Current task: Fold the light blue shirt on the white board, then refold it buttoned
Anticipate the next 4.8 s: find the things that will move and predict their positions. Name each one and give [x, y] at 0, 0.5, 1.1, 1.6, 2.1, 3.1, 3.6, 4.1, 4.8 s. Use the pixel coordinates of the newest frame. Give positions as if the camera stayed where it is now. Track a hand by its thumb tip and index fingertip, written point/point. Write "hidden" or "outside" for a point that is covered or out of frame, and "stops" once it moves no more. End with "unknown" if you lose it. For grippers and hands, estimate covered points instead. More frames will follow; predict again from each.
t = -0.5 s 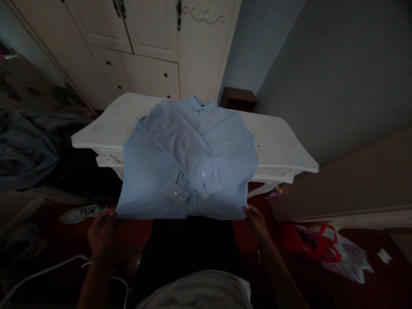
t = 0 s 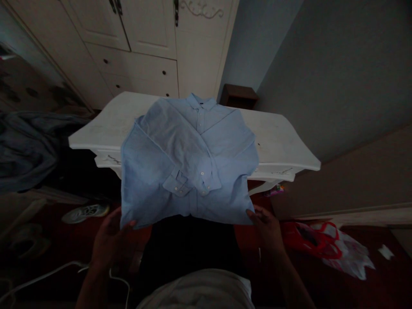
light blue shirt: [190, 161] [186, 172] [191, 165] [193, 168] [192, 157] [190, 137] [186, 159] [193, 121] [198, 124]
left hand: [134, 219]/[123, 207] [101, 231]/[113, 217] [129, 208]/[141, 210] [152, 219]/[168, 191] [152, 195]/[172, 190] [132, 156]/[152, 156] unknown
right hand: [248, 212]/[248, 206] [259, 201]/[254, 193] [246, 190]/[250, 190] [244, 185]/[233, 176] [232, 187]/[215, 181] [237, 148]/[230, 147] [244, 180]/[229, 174] [232, 118]/[236, 121] [218, 99]/[219, 101]

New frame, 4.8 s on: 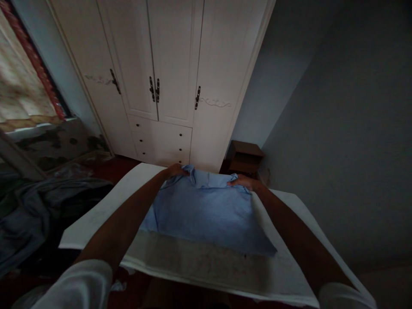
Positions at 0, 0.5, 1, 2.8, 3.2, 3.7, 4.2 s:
right hand: [229, 187]/[229, 185] [240, 179]/[243, 181] [246, 183]/[248, 178] [253, 191]/[256, 189] [264, 239]/[267, 235] [267, 243]/[269, 244] [274, 255]/[276, 250]

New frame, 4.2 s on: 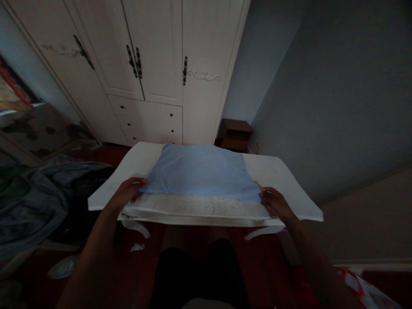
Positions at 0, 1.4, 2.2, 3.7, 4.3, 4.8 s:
left hand: [148, 181]/[145, 182] [201, 156]/[197, 147] [199, 158]/[195, 150] [160, 151]/[159, 155] [177, 178]/[171, 170] [165, 177]/[165, 173]
right hand: [259, 193]/[261, 192] [205, 152]/[209, 145] [218, 156]/[223, 153] unknown

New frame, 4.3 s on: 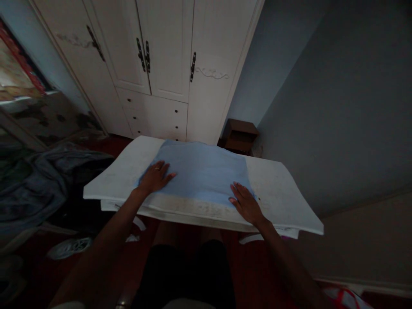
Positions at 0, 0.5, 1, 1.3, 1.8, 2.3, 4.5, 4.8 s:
light blue shirt: [200, 173] [201, 174] [201, 174] [200, 175] [197, 174] [194, 175] [205, 177] [208, 177]
left hand: [173, 175]/[169, 166] [161, 173]/[163, 169] [154, 172]/[154, 169] [141, 180]/[135, 174] [120, 195]/[126, 192] [140, 182]/[141, 181] [184, 181]/[191, 172] [181, 187]/[187, 172]
right hand: [232, 200]/[231, 186] [232, 200]/[231, 186] [232, 200]/[231, 186] [232, 200]/[231, 186] [233, 199]/[230, 187] [192, 179]/[188, 172] [176, 150]/[179, 142] [184, 144]/[188, 141]

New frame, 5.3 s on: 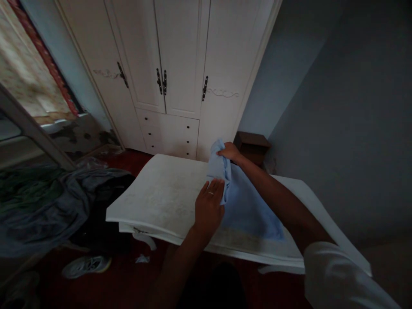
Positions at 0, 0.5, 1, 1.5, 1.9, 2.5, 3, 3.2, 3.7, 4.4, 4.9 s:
light blue shirt: [241, 197] [245, 192] [246, 196] [248, 198] [254, 199] [249, 203] [247, 202] [251, 202] [250, 203] [246, 201] [245, 201]
left hand: [216, 203]/[226, 183] [278, 218]/[279, 211] [276, 236]/[280, 221] [293, 248]/[289, 225] [275, 217]/[270, 204] [256, 225]/[251, 207] [252, 236]/[255, 217] [239, 226]/[243, 208] [224, 222]/[227, 213] [229, 225]/[224, 215] [219, 227]/[221, 225]
right hand: [218, 155]/[220, 154] [252, 169]/[253, 168] [257, 178]/[257, 178] [263, 178]/[263, 175] [242, 165]/[243, 160] [225, 162]/[226, 162] [227, 161]/[226, 163] [228, 159]/[228, 162] [229, 165]/[231, 165] [233, 163]/[234, 164] [232, 163]/[233, 164]

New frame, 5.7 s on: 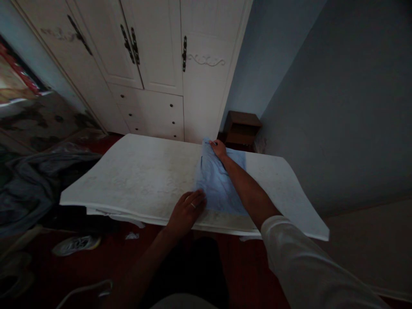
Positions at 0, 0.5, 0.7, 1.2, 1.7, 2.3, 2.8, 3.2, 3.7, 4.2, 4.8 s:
light blue shirt: [221, 180] [223, 181] [224, 181] [226, 183] [225, 183] [224, 184] [222, 183] [221, 179] [219, 185] [211, 194] [210, 192]
left hand: [200, 208]/[209, 204] [204, 205]/[207, 191] [204, 182]/[198, 169] [208, 190]/[202, 172] [207, 194]/[201, 175] [203, 188]/[195, 199] [203, 192]/[199, 189] [202, 186]/[200, 191] [196, 196]/[191, 195] [185, 214]/[180, 211] [169, 211]/[167, 208]
right hand: [210, 141]/[211, 144] [210, 142]/[211, 144] [211, 145]/[214, 148] [211, 144]/[213, 147] [204, 141]/[206, 143] [205, 137]/[206, 141] [210, 134]/[210, 143] [225, 140]/[226, 147] [227, 156]/[231, 156] [224, 163]/[228, 163] [233, 169]/[234, 165]

